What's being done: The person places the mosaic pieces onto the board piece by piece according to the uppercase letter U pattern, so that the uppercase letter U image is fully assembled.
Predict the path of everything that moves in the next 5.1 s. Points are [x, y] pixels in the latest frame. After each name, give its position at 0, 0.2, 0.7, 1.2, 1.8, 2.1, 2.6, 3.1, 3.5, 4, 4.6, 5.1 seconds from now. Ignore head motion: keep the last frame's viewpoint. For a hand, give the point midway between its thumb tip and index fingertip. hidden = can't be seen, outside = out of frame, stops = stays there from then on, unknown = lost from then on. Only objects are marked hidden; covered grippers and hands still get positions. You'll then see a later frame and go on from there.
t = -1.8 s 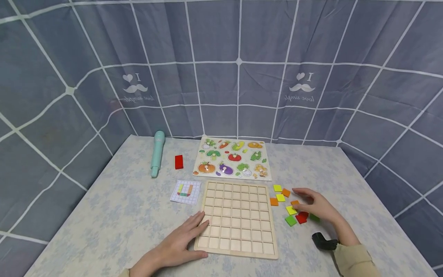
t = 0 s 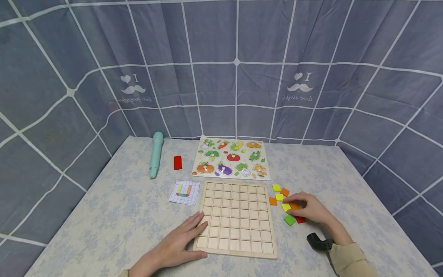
yellow square tile: [286, 207] [286, 206] [286, 203] [275, 188] [244, 170] [224, 178] [218, 191] [218, 194] stops
right hand: [283, 207] [283, 207] [283, 203] [272, 189] [241, 172] [222, 179] [214, 193] [213, 196] [215, 196] [251, 175] [269, 170] [272, 174]

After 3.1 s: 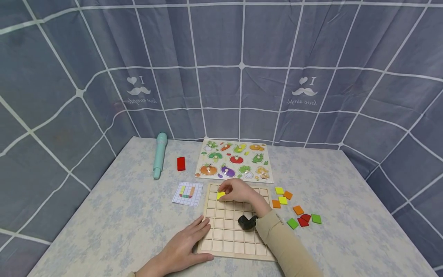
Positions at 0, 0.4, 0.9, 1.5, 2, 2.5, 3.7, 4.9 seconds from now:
yellow square tile: [280, 190] [280, 190] [280, 190] [280, 190] [280, 190] [280, 190] [279, 190] [260, 179]
right hand: [216, 197] [218, 197] [255, 176] [272, 172] [275, 177] [276, 181] [275, 189] [256, 180]

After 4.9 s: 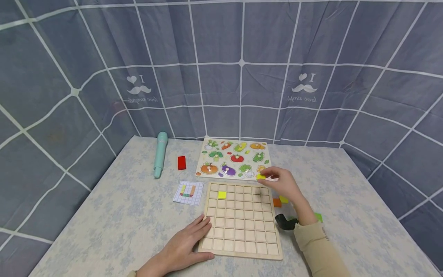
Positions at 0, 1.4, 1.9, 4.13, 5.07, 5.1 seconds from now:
yellow square tile: [261, 177] [220, 200] stops
right hand: [257, 178] [214, 202] [215, 204] [284, 191] [284, 197] [284, 197]

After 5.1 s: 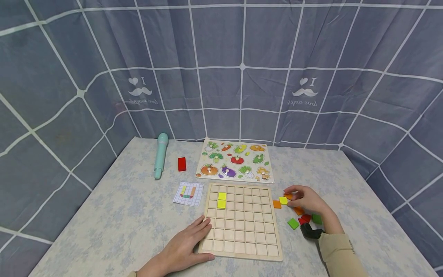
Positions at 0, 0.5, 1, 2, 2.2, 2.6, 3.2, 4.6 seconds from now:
yellow square tile: [284, 200] [283, 201] [283, 201] [275, 195] [265, 196] [241, 197] [223, 208] [220, 213]
right hand: [283, 199] [282, 200] [282, 202] [274, 197] [264, 198] [239, 199] [221, 209] [219, 213]

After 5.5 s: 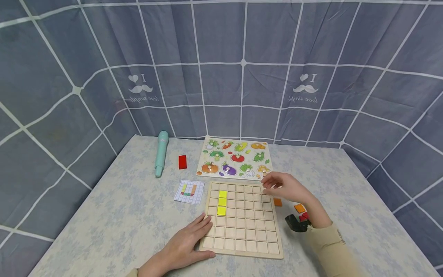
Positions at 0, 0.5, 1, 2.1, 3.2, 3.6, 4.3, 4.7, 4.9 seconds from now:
red quarter-circle tile: [306, 215] [306, 215] [306, 215] [307, 215] [304, 210] [295, 203] [246, 197] [230, 207] [225, 215]
right hand: [260, 189] [290, 193] [301, 207] [306, 216] [303, 210] [293, 203] [245, 198] [228, 207] [223, 213]

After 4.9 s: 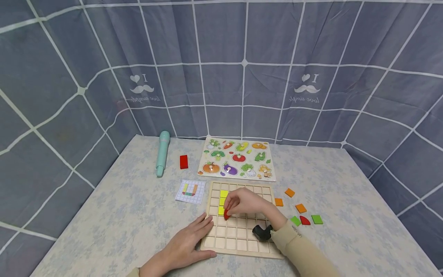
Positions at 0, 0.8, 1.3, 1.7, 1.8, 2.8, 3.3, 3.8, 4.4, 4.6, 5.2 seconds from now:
green square tile: [296, 221] [296, 221] [296, 221] [296, 221] [296, 221] [296, 221] [294, 220] [294, 220] [295, 220] [294, 221] [287, 216]
right hand: [224, 213] [216, 221] [220, 217] [241, 206] [251, 203] [285, 215] [288, 218] [289, 220] [289, 221] [288, 220] [282, 217]

